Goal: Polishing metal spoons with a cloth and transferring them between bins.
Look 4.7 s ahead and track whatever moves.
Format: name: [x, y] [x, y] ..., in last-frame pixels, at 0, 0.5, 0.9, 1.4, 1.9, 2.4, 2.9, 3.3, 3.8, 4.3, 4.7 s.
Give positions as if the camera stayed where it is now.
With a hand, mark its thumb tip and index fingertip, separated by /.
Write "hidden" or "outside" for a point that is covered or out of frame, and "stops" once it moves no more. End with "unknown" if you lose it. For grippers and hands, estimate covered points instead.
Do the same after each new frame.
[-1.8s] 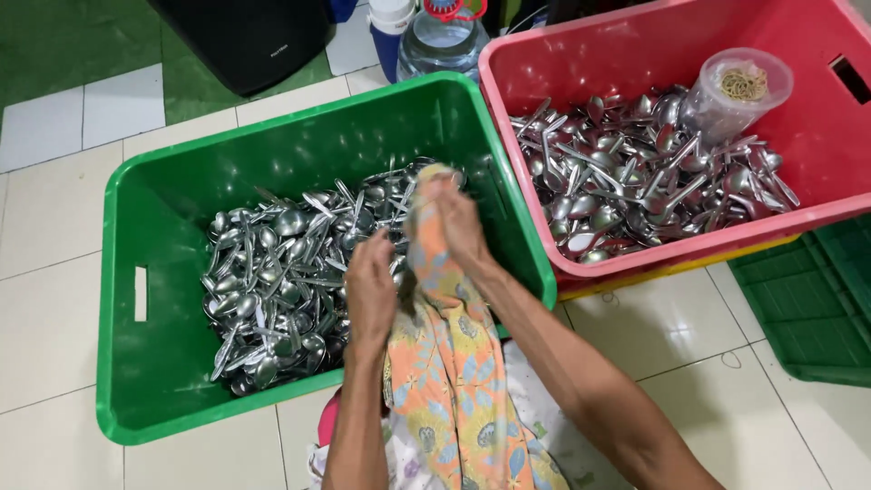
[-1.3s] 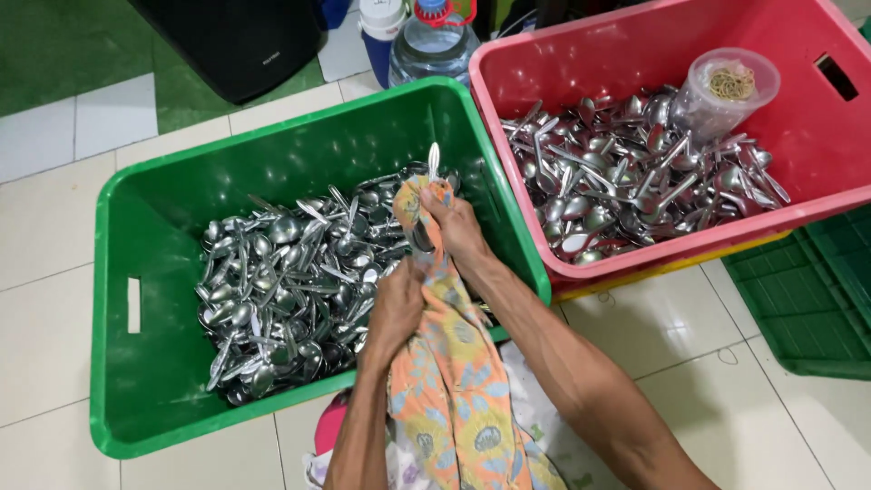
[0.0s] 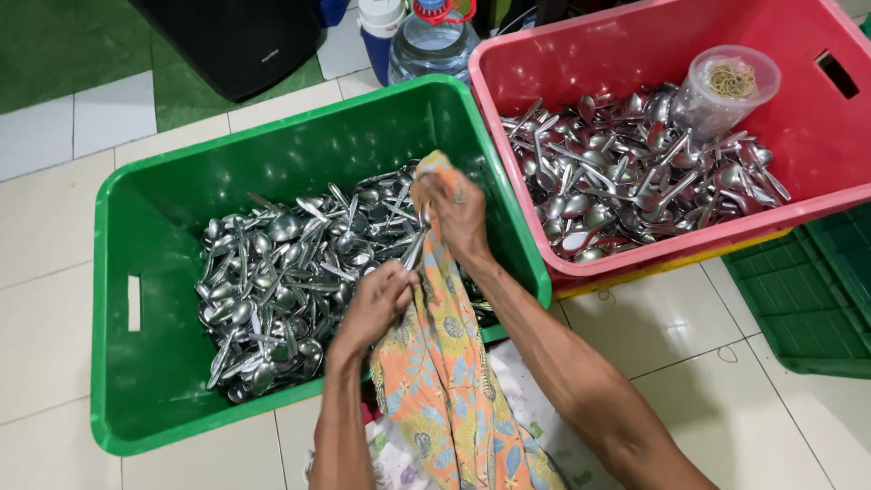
orange floral cloth: [438, 357] [440, 362] [445, 364] [438, 376] [440, 384] [428, 391] [433, 354] [425, 323] [434, 337] [443, 367] [444, 354]
bunch of metal spoons: [415, 249] [410, 206] [427, 253] [372, 267] [258, 268] [567, 154] hidden hidden hidden hidden hidden
bunch of metal spoons: hidden hidden hidden hidden hidden hidden hidden hidden [285, 222] [376, 205] [404, 237]
left hand: [404, 277]/[416, 286] [405, 261]/[421, 270] [418, 259]/[427, 273] [330, 230]/[353, 224] [245, 260]/[255, 260] [412, 173]/[411, 159] [343, 265]/[338, 260] [343, 254]/[331, 246] [310, 225]/[300, 219] [373, 241]/[379, 235] [386, 253]/[398, 241]
right hand: [415, 183]/[424, 188] [418, 194]/[413, 220] [414, 197]/[409, 224] [378, 275]/[382, 286] [371, 305]/[397, 310] [380, 306]/[390, 305] [435, 203]/[445, 186] [431, 208]/[423, 194] [416, 216]/[422, 199] [392, 228]/[386, 213] [432, 191]/[432, 167]

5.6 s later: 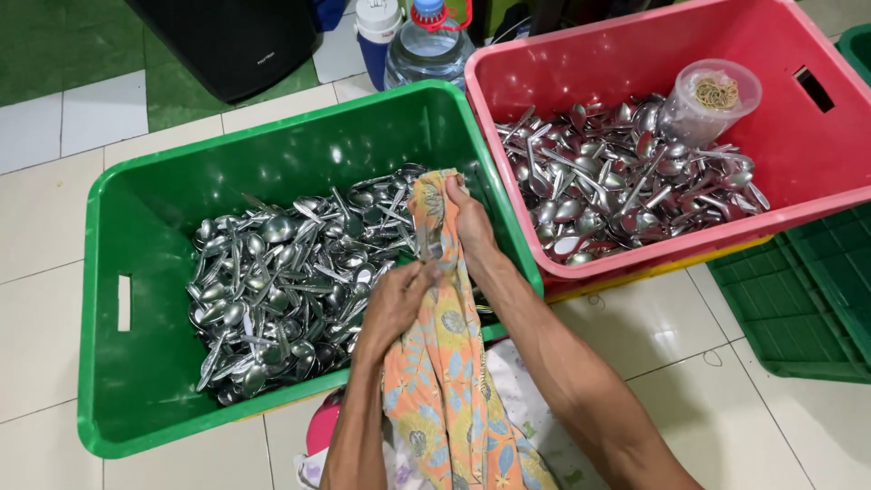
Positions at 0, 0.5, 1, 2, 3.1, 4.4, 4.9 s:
orange floral cloth: [442, 357] [436, 361] [435, 372] [437, 360] [447, 358] [436, 395] [430, 390]
bunch of metal spoons: [426, 245] [410, 245] [380, 213] [383, 259] [378, 225] [392, 165] hidden
left hand: [431, 273]/[425, 294] [403, 263]/[405, 274] [374, 240]/[375, 259] [383, 256]/[388, 270] [374, 250]/[384, 243] [346, 210]/[344, 189] [338, 237]/[335, 231]
right hand: [436, 180]/[431, 180] [416, 200]/[422, 216] [380, 234]/[393, 250] [426, 193]/[421, 207] [433, 196]/[432, 210] [388, 311]/[404, 309] [386, 316]/[405, 314]

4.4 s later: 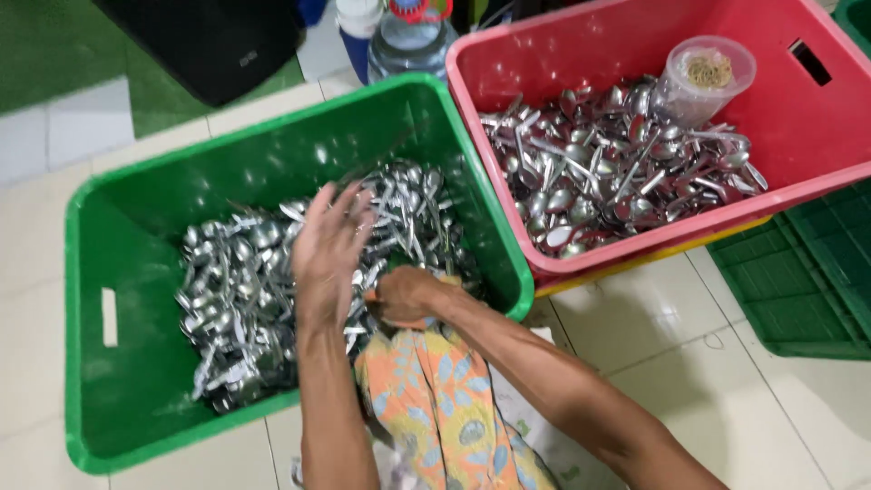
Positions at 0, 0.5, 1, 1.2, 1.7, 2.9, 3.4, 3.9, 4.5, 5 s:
orange floral cloth: [433, 392] [427, 387] [421, 377] [419, 374] [433, 364] [437, 377] [431, 378] [436, 363] [437, 361] [443, 363]
bunch of metal spoons: hidden hidden [320, 212] [314, 214] [358, 227] [372, 234] [362, 247] [384, 246] [385, 240] [400, 226]
left hand: [328, 212]/[328, 189] [330, 236]/[327, 230] [342, 226]/[324, 229] [323, 220]/[315, 218] [346, 249]/[355, 229] [366, 237]/[366, 207] [343, 236]/[365, 223] [366, 247]/[386, 235] [371, 244]/[386, 246] [420, 251]/[405, 231]
right hand: [381, 310]/[398, 306] [379, 315]/[399, 312] [379, 323]/[391, 326] [377, 320]/[389, 326] [402, 223]/[401, 199] [386, 231]/[373, 227] [375, 243]/[370, 233] [422, 180]/[426, 186] [405, 209]/[405, 203] [419, 195]/[420, 210]

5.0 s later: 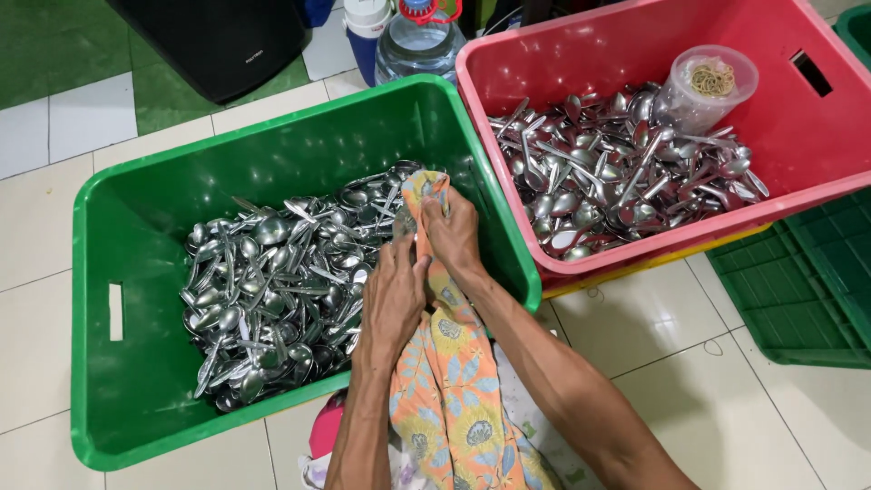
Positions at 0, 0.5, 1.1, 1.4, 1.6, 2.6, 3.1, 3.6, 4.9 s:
orange floral cloth: [446, 365] [438, 360] [438, 358] [445, 369] [446, 365] [438, 378] [440, 379] [439, 377] [432, 383]
bunch of metal spoons: [406, 229] [401, 247] [400, 241] [393, 226] [418, 198] [376, 253] [384, 226] [367, 252] [319, 260]
left hand: [425, 253]/[410, 234] [375, 248]/[408, 253] [385, 244]/[406, 238] [404, 248]/[358, 216] [435, 263]/[412, 270] [355, 266]/[366, 278] [374, 247]/[386, 259] [369, 256]/[376, 262] [283, 241]/[309, 242]
right hand: [425, 200]/[425, 214] [454, 178]/[454, 193] [420, 183]/[419, 171] [390, 219]/[395, 231] [414, 196]/[413, 216] [393, 232]/[392, 231] [387, 227]/[387, 240] [380, 237]/[369, 226] [370, 292]/[371, 304]

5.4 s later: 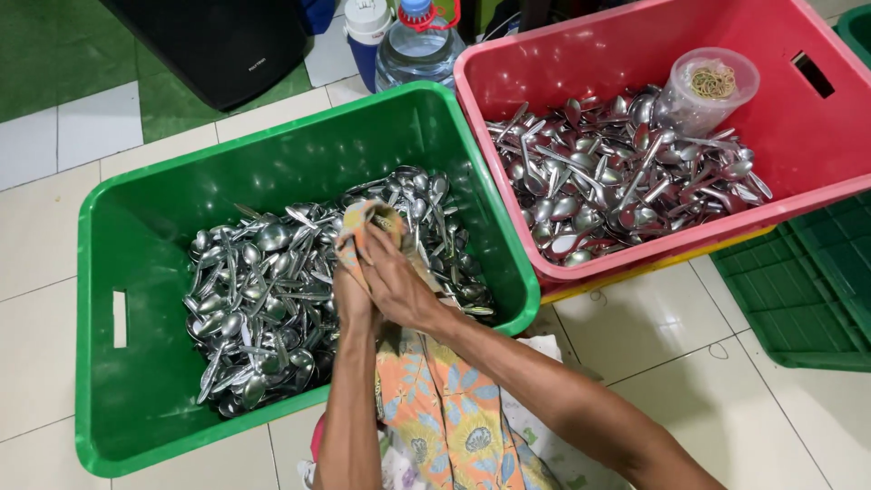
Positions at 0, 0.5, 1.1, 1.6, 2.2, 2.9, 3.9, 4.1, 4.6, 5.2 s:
orange floral cloth: [435, 381] [433, 386] [434, 387] [437, 386] [432, 370] [429, 373] [430, 389] [433, 386] [427, 396] [426, 371]
bunch of metal spoons: [365, 252] [360, 247] [366, 248] [372, 250] [356, 265] [317, 276] [332, 265] [269, 262] hidden hidden
left hand: [334, 242]/[359, 236] [358, 243]/[362, 231] [345, 242]/[359, 226] [369, 257]/[377, 243] [331, 243]/[354, 241] [285, 254]/[302, 243] [328, 248]/[324, 252] [233, 267]/[230, 284] [345, 191]/[349, 184] [333, 246]/[343, 233]
right hand: [374, 261]/[349, 238] [383, 246]/[372, 241] [370, 264]/[350, 234] [389, 237]/[389, 246] [424, 202]/[399, 231] [385, 239]/[376, 241] [367, 265]/[368, 262] [380, 278]/[390, 275] [378, 285]/[381, 264] [386, 243]/[382, 243]

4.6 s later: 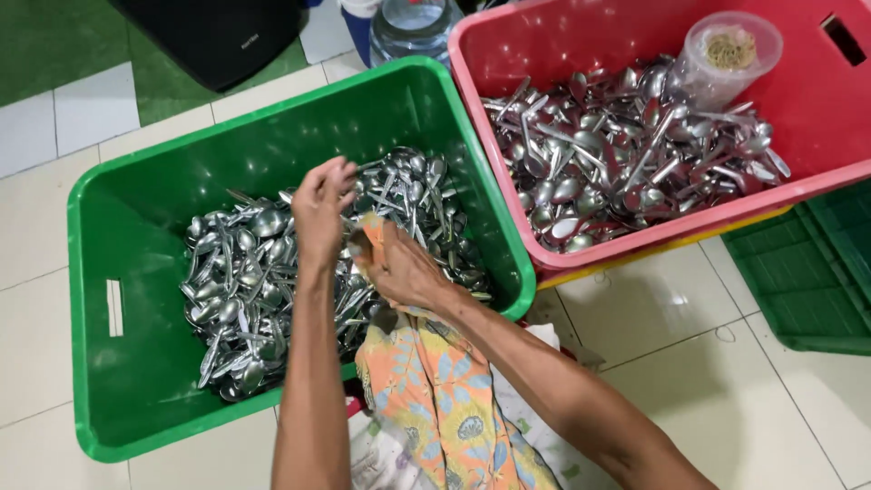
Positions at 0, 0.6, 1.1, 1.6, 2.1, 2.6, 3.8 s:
orange floral cloth: [429, 381] [428, 356] [432, 347] [426, 351] [430, 347] [437, 362] [446, 350]
bunch of metal spoons: hidden hidden hidden hidden [347, 224] [391, 191] [401, 227]
left hand: [342, 171]/[347, 162] [332, 227]/[342, 214] [320, 231]/[320, 229] [352, 238]/[352, 234] [348, 233]/[347, 236] [369, 238]/[386, 239] [389, 242]/[401, 255]
right hand: [379, 268]/[383, 246] [386, 225]/[382, 225] [423, 185]/[435, 173] [394, 227]/[406, 209] [403, 211]/[413, 198] [382, 223]/[376, 184] [414, 198]/[425, 176]

